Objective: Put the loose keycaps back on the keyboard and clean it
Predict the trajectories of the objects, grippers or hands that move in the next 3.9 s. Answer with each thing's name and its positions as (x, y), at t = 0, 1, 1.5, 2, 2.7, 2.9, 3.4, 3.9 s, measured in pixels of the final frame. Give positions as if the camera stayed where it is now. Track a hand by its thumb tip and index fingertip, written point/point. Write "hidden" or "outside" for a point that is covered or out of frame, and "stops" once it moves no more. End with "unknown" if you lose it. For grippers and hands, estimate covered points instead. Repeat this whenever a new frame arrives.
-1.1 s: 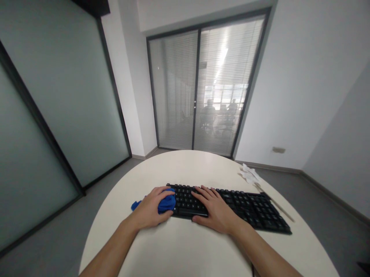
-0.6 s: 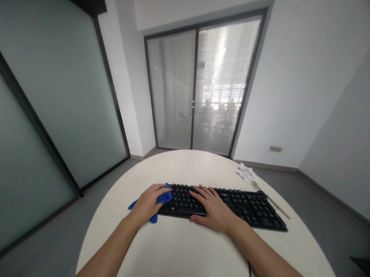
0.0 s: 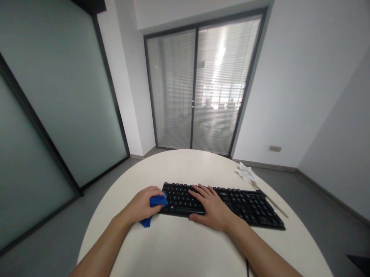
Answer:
blue cleaning cloth: (156, 203) (152, 202) (156, 204) (157, 205) (155, 208) (155, 209) (151, 212) (153, 203)
left hand: (161, 205)/(165, 201) (156, 201)/(163, 193) (155, 208)/(164, 202) (156, 211)/(167, 204) (156, 212)/(164, 207) (156, 214)/(163, 211) (155, 205)/(161, 203) (160, 190)/(164, 181)

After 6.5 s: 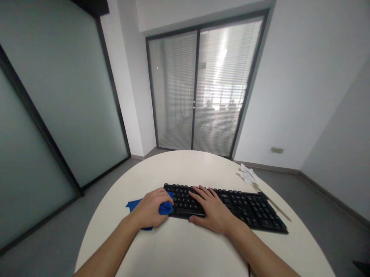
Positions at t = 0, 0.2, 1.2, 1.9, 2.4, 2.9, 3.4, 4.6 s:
left hand: (162, 213)/(173, 208) (162, 213)/(172, 208) (170, 207)/(179, 202) (169, 204)/(178, 198) (167, 202)/(178, 195) (169, 189)/(177, 182) (176, 201)/(179, 198) (178, 208)/(185, 204)

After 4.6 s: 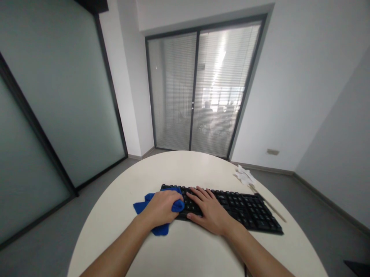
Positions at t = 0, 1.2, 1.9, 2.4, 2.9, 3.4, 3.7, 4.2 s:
blue cleaning cloth: (160, 210) (167, 215) (206, 196) (190, 198) (185, 195) (183, 186) (188, 186) (187, 186)
left hand: (176, 209)/(183, 205) (183, 212)/(190, 207) (175, 194)/(177, 180) (173, 198)/(176, 186) stops

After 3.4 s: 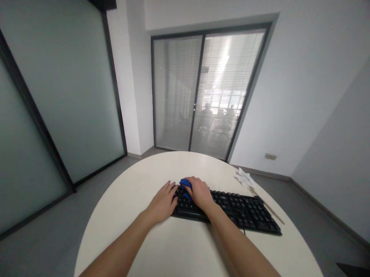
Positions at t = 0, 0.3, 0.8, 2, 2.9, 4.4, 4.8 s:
blue cleaning cloth: (186, 186) (191, 186) (190, 187) (187, 189) (189, 203) (198, 201) (200, 204)
right hand: (186, 184)/(184, 180) (191, 183)/(191, 179) (188, 185)/(189, 183) (186, 192)/(183, 185) (190, 211)/(180, 204) (198, 212)/(189, 197) (196, 217)/(190, 208)

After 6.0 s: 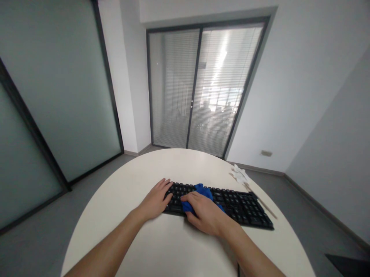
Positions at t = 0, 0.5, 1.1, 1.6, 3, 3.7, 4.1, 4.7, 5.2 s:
blue cleaning cloth: (193, 200) (194, 203) (197, 201) (194, 198) (197, 195) (187, 189) (193, 191) (195, 192) (196, 199)
right hand: (189, 213)/(181, 202) (191, 214)/(183, 202) (197, 209)/(189, 196) (191, 205)/(185, 195) (194, 196)/(188, 187) (186, 193)/(179, 184) (195, 195)/(187, 187) (194, 194)/(187, 185) (198, 205)/(189, 194)

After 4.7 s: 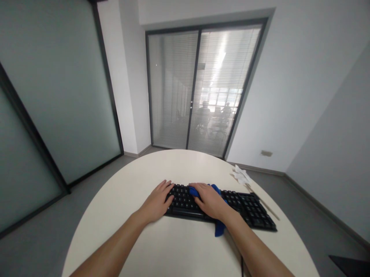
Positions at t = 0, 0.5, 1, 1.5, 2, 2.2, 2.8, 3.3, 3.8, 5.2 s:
blue cleaning cloth: (197, 194) (198, 201) (194, 199) (190, 203) (197, 195) (197, 196) (191, 203) (194, 196) (197, 194) (193, 203)
left hand: (173, 196)/(175, 185) (173, 196)/(175, 185) (172, 196)/(174, 185) (173, 196)/(174, 185) (174, 197)/(175, 184) (175, 199)/(176, 185) (167, 196)/(173, 186) (181, 204)/(181, 187) unknown
right hand: (196, 196)/(188, 186) (200, 206)/(190, 196) (192, 201)/(187, 189) (187, 209)/(180, 196) (195, 200)/(191, 187) (194, 201)/(192, 186) (192, 210)/(181, 197) (195, 201)/(188, 188) (197, 198)/(191, 187) (194, 209)/(185, 196)

